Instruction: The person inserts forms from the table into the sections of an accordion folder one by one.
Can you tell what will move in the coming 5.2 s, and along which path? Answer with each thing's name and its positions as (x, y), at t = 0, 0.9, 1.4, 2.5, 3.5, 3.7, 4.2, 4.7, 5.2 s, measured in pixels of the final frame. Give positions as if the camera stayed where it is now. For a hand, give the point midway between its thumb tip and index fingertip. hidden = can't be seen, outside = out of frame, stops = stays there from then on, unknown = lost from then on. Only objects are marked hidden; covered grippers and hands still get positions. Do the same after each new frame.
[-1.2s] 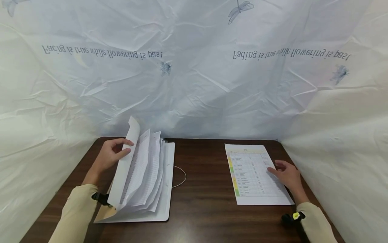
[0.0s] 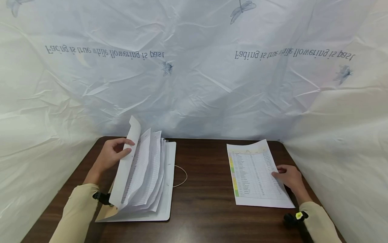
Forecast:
printed form with yellow and green margin: (257, 173) (249, 168) (237, 165) (209, 166) (194, 174) (193, 173) (191, 172) (189, 170) (184, 171)
right hand: (280, 173) (271, 167) (260, 162) (231, 162) (215, 166) (214, 164) (210, 161) (207, 161) (205, 163)

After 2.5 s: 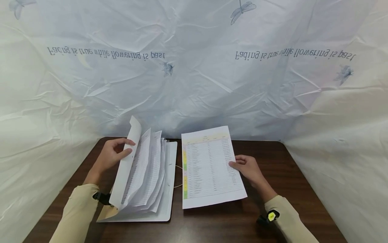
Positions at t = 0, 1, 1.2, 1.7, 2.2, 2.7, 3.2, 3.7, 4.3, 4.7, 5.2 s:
printed form with yellow and green margin: (210, 167) (195, 174) (194, 173) (192, 172) (190, 171) (185, 172) (179, 173) (173, 174) (171, 175) stops
right hand: (232, 162) (216, 166) (214, 164) (210, 162) (208, 161) (206, 164) (200, 168) (191, 170) (180, 173) (174, 173) (170, 173)

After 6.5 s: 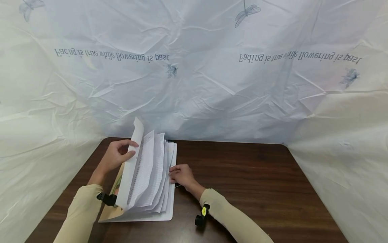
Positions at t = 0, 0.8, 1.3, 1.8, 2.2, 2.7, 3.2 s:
left hand: (135, 151) (139, 150) (144, 151) (153, 156) (160, 160) (165, 164) (169, 166)
right hand: (169, 175) (175, 179) (173, 189) stops

